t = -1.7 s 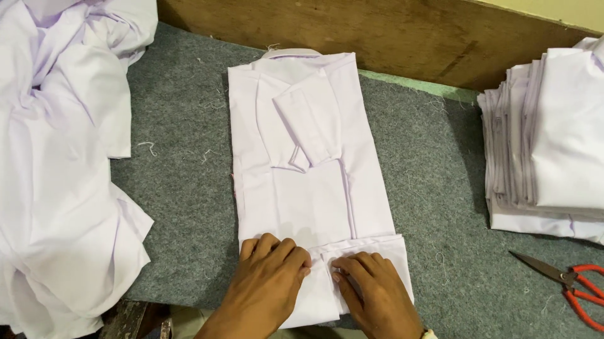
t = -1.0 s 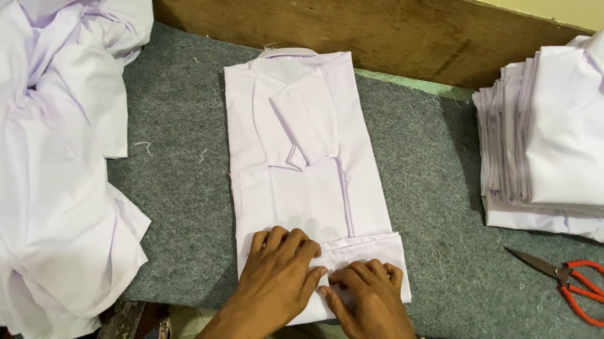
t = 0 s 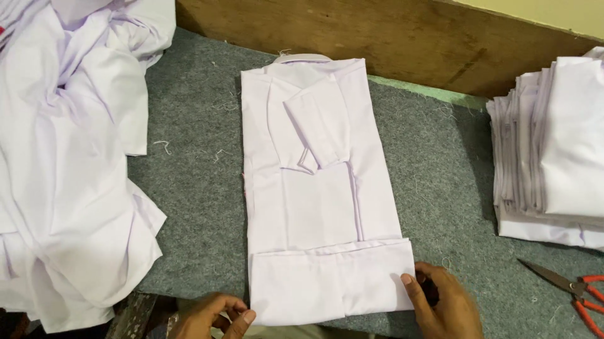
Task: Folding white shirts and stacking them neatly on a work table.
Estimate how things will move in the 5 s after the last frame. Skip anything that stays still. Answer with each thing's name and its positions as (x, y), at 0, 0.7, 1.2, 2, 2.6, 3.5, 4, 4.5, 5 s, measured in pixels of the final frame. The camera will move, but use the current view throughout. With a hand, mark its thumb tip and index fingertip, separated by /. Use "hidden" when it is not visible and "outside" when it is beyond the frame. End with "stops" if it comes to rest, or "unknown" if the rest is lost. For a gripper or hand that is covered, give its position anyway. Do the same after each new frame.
white button-up shirt with black badge: (319, 190) (321, 190) (323, 193) (318, 193) (317, 191) (310, 203) (306, 203) (310, 160) (307, 156)
left hand: (252, 313)/(247, 314) (259, 318)/(253, 329) (262, 324)/(250, 333) (279, 286)/(270, 254) (276, 281)/(269, 259) (252, 325)/(261, 313) (226, 269)/(235, 268) (240, 108)/(242, 128) (247, 93)/(245, 113)
right hand: (407, 280)/(412, 268) (404, 282)/(417, 287) (328, 330)/(325, 292) (322, 285)/(324, 249) (329, 270)/(330, 250) (421, 307)/(396, 311) (421, 256)/(406, 251) (382, 108)/(380, 101) (371, 99)/(377, 91)

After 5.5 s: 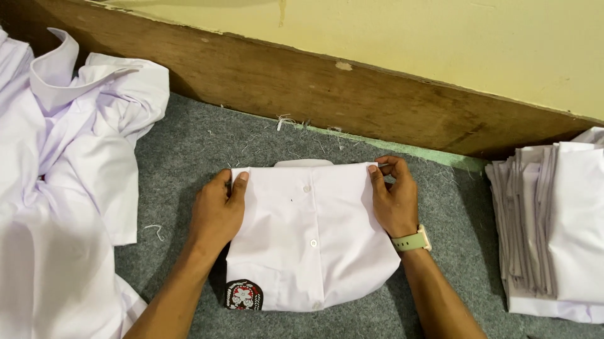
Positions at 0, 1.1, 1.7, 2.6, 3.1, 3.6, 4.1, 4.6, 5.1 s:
left hand: (243, 175)/(241, 189) (299, 200)/(295, 168) (287, 186)/(282, 169) (247, 179)/(243, 176) (251, 185)/(237, 181) (301, 206)/(304, 175) (300, 210)/(301, 181) (297, 217)/(299, 184) (299, 220)/(265, 176)
right hand: (376, 166)/(378, 162) (301, 208)/(310, 171) (341, 185)/(350, 161) (372, 187)/(377, 175) (370, 185)/(374, 172) (306, 209)/(309, 176) (304, 213)/(308, 181) (305, 219)/(308, 185) (304, 219)/(308, 182)

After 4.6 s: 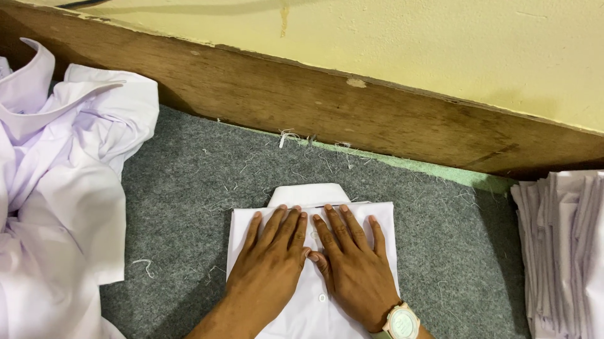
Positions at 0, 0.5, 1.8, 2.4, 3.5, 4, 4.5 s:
white button-up shirt with black badge: (314, 271) (313, 272) (315, 297) (317, 334) (314, 303) stops
left hand: (302, 252)/(304, 214) (305, 255)/(267, 205) outside outside/(215, 305) (324, 239)/(294, 202) (322, 232)/(284, 199) (291, 203)/(270, 176)
right hand: (311, 255)/(315, 216) (310, 255)/(314, 212) (405, 323)/(410, 335) (394, 303)/(414, 279) (326, 234)/(337, 200) (325, 232)/(336, 200) (319, 215)/(329, 185)

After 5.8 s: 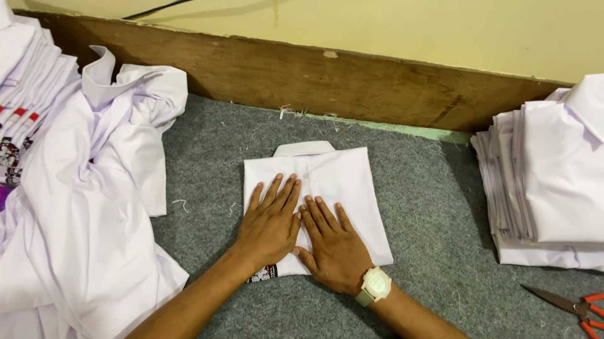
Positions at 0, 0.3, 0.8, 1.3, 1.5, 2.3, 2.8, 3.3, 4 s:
white button-up shirt with black badge: (313, 212) (313, 214) (315, 204) (313, 203) (313, 199) (310, 214) (316, 221) (313, 220) (312, 216)
left hand: (300, 215)/(300, 181) (310, 192)/(326, 163) (359, 185)/(368, 160) (369, 183)/(378, 155) (368, 183)/(378, 155) (317, 112)/(330, 100) (308, 176)/(300, 156) (300, 176)/(292, 152) (345, 290)/(352, 246)
right hand: (294, 250)/(301, 209) (285, 249)/(293, 218) (266, 268)/(243, 240) (256, 264)/(234, 256) (256, 255)/(236, 248) (282, 203)/(273, 185) (327, 177)/(341, 151) (313, 177)/(324, 150) (289, 186)/(272, 166)

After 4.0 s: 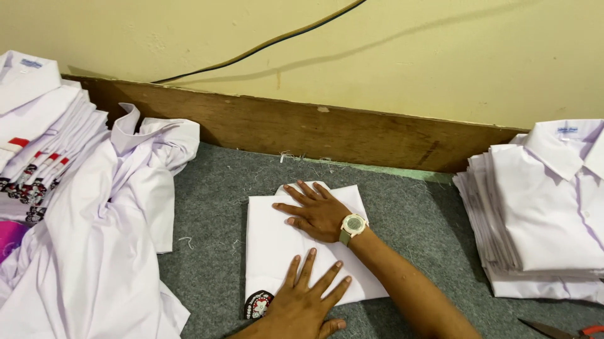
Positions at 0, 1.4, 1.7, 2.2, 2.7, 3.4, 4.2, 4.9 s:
left hand: (345, 324)/(349, 278) (276, 311)/(276, 277) (250, 307)/(239, 287) (249, 310)/(248, 310) (250, 311)/(252, 315) (257, 309)/(257, 319) (247, 329)/(242, 296) (350, 197)/(339, 198)
right hand: (289, 220)/(274, 203) (232, 213)/(233, 189) (238, 200)/(242, 199) (236, 199)/(242, 196) (236, 194)/(243, 191) (224, 188)/(255, 199) (235, 180)/(254, 186) (382, 288)/(385, 287)

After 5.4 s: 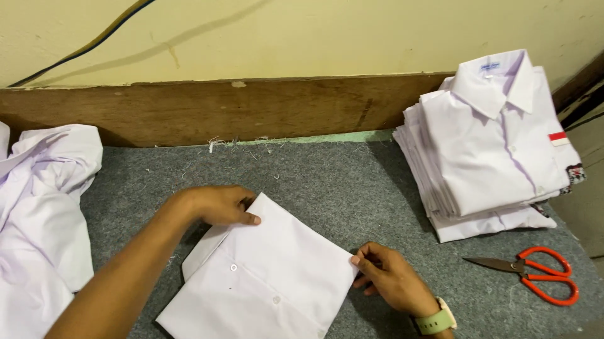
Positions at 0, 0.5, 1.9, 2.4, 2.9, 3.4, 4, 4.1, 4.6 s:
white button-up shirt with black badge: (259, 281) (260, 284) (267, 273) stops
left hand: (259, 222)/(250, 217) (272, 201)/(272, 201) (277, 212)/(278, 210) (281, 205)/(272, 203) (277, 200)/(267, 193) (265, 202)/(276, 199) (262, 201)/(276, 202) (261, 199)/(275, 198) (256, 215)/(273, 197)
right hand: (353, 258)/(355, 265) (351, 260)/(357, 270) (292, 213)/(302, 220) (292, 209)/(311, 226) (290, 211)/(303, 223) (291, 216)/(290, 216) (291, 220)/(295, 217) (290, 218)/(294, 216) (275, 229)/(275, 223)

